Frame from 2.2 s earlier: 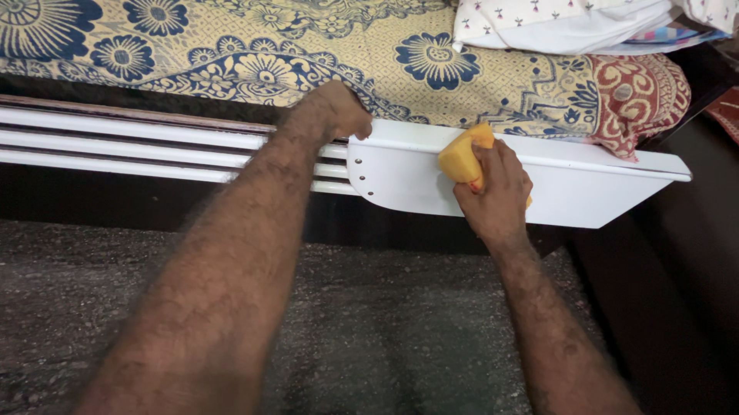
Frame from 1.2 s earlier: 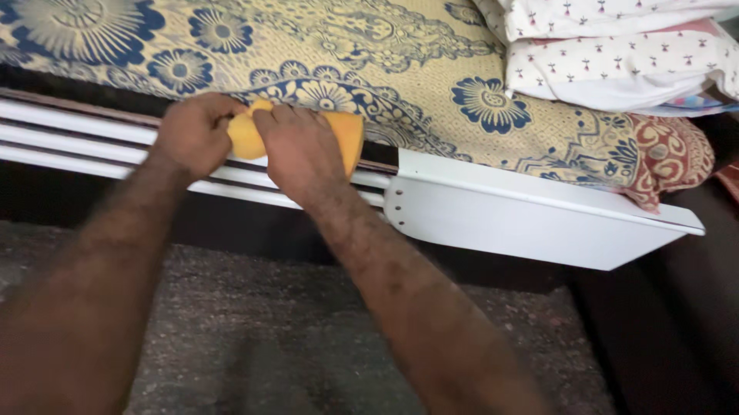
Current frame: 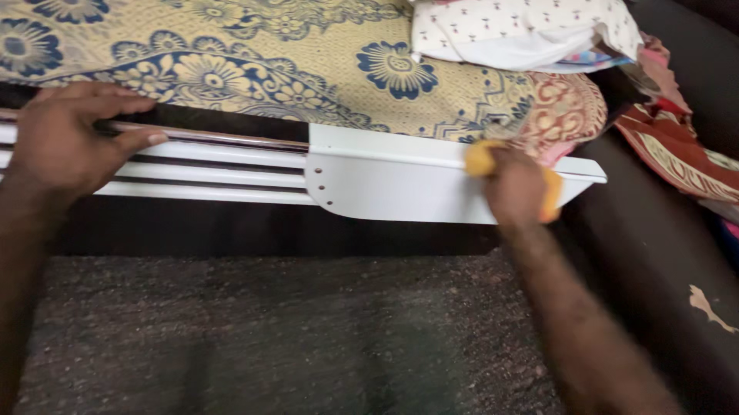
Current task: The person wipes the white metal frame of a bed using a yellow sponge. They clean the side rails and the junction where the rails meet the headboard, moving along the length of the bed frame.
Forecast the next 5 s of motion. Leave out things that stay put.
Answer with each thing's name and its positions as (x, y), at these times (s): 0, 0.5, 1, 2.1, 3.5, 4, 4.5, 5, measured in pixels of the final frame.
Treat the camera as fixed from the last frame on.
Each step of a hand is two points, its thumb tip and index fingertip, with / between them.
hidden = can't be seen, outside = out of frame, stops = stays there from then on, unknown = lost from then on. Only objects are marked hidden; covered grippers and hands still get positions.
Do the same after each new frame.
yellow sponge: (514, 176) (269, 178) (408, 224) (419, 190) (227, 183) (253, 174) (157, 172) (252, 171)
left hand: (164, 146)/(140, 112) (151, 150)/(135, 111) (156, 146)/(139, 111) (152, 144)/(144, 119) (227, 232)/(230, 210) (242, 167)/(242, 163) (134, 152)/(140, 156) (255, 152)/(237, 145)
right hand: (497, 174)/(493, 151) (245, 205)/(223, 171) (403, 220)/(430, 203) (414, 211)/(401, 176) (248, 184)/(258, 163) (328, 158)/(334, 136) (306, 159)/(314, 138) (313, 167)/(317, 134)

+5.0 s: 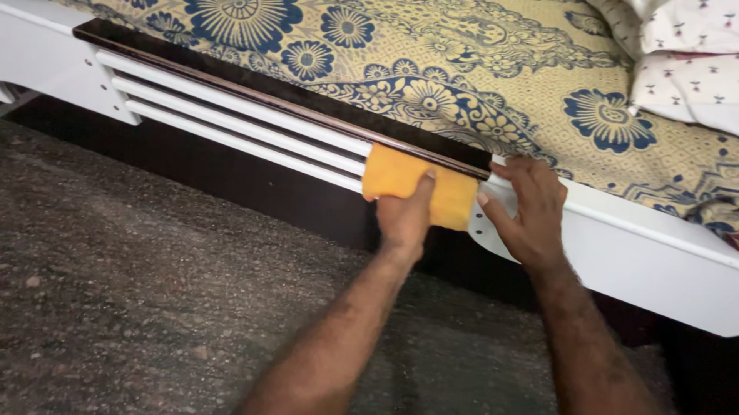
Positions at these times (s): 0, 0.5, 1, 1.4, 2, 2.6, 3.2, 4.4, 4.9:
yellow sponge: (420, 187) (386, 176) (282, 138) (284, 137) (371, 164) (191, 98) (405, 181) (329, 176) (471, 240)
left hand: (430, 171)/(414, 161) (363, 144)/(370, 153) (259, 109)/(265, 126) (270, 113)/(270, 131) (358, 141)/(352, 154) (177, 76)/(179, 83) (405, 159)/(395, 163) (315, 155)/(307, 149) (470, 211)/(471, 210)

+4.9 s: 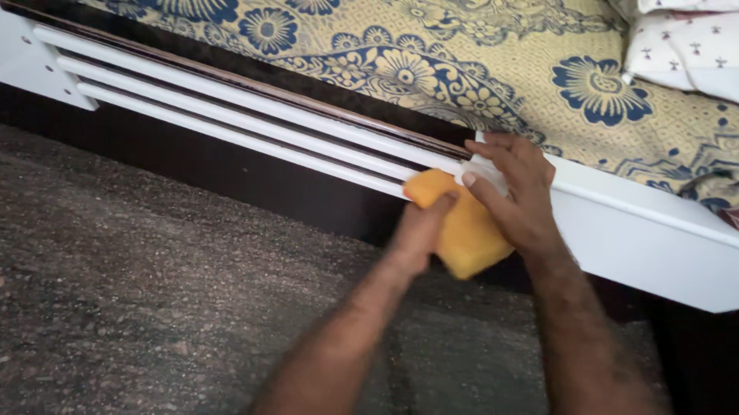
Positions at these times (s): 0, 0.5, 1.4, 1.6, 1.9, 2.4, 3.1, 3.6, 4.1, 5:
yellow sponge: (460, 222) (452, 229) (429, 230) (405, 218) (339, 191) (348, 190) (365, 195) (193, 132) (128, 110) (487, 266)
left hand: (458, 192)/(459, 191) (446, 191)/(450, 191) (445, 196)/(447, 211) (424, 178)/(425, 199) (351, 149)/(349, 165) (345, 155)/(347, 165) (373, 157)/(363, 172) (200, 97)/(189, 99) (91, 73)/(79, 100) (478, 234)/(478, 219)
right hand: (468, 183)/(471, 149) (470, 180)/(475, 149) (468, 181)/(474, 149) (468, 182)/(475, 149) (466, 186)/(473, 150) (465, 186)/(474, 149) (468, 189)/(475, 150) (476, 196)/(480, 155) (472, 196)/(475, 154) (470, 207)/(477, 146)

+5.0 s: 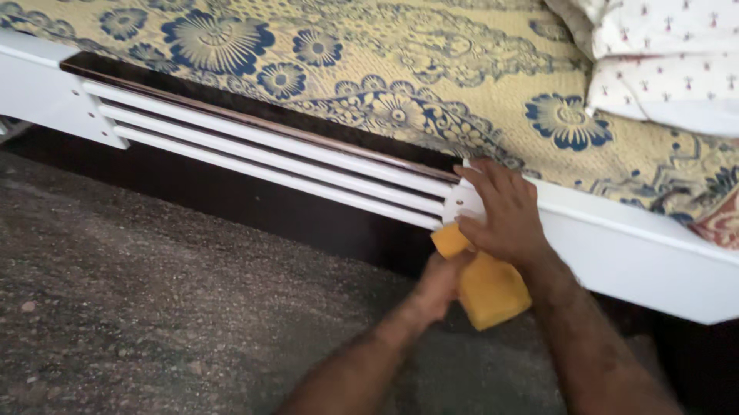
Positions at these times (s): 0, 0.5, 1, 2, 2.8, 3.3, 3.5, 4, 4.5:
yellow sponge: (483, 278) (310, 213) (394, 227) (420, 260) (401, 236) (429, 232) (434, 220) (419, 211) (346, 197)
left hand: (472, 248)/(473, 235) (298, 180)/(295, 196) (373, 199)/(356, 200) (434, 234)/(423, 225) (419, 247)/(428, 227) (431, 229)/(426, 199) (424, 231)/(435, 201) (423, 217)/(414, 187) (333, 167)/(324, 171)

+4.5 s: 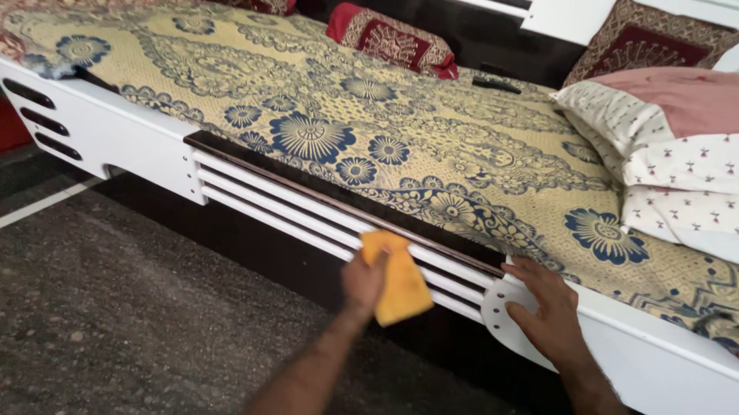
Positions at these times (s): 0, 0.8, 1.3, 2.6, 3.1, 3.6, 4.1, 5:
yellow sponge: (395, 277) (318, 233) (463, 300) (447, 319) (410, 304) (271, 241) (446, 331) (306, 262)
left hand: (388, 248)/(377, 250) (327, 226)/(291, 226) (473, 292)/(458, 292) (462, 310)/(442, 295) (390, 275)/(397, 285) (258, 223)/(254, 226) (457, 325)/(433, 298) (304, 250)/(295, 245)

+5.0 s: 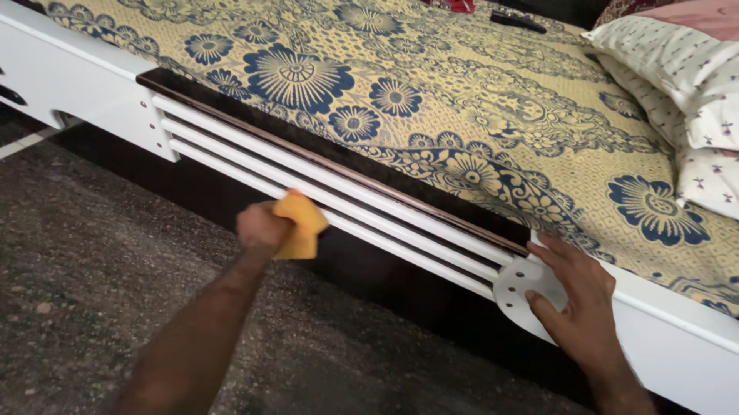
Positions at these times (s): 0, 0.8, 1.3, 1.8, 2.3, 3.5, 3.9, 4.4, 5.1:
yellow sponge: (297, 226) (281, 220) (416, 285) (497, 373) (428, 356) (356, 157) (472, 212) (592, 274) (593, 271)
left hand: (293, 213)/(283, 208) (278, 207)/(269, 202) (419, 274)/(404, 261) (492, 380)/(487, 357) (437, 344)/(424, 325) outside/(401, 390) outside/(397, 358) outside/(391, 349) (291, 348)/(317, 280)
right hand: (530, 296)/(534, 246) (527, 291)/(533, 244) (525, 287)/(534, 246) (521, 288)/(534, 244) (459, 373)/(480, 330) (361, 166)/(344, 140) (477, 227)/(460, 201) (589, 295)/(584, 257) (573, 297)/(579, 259)

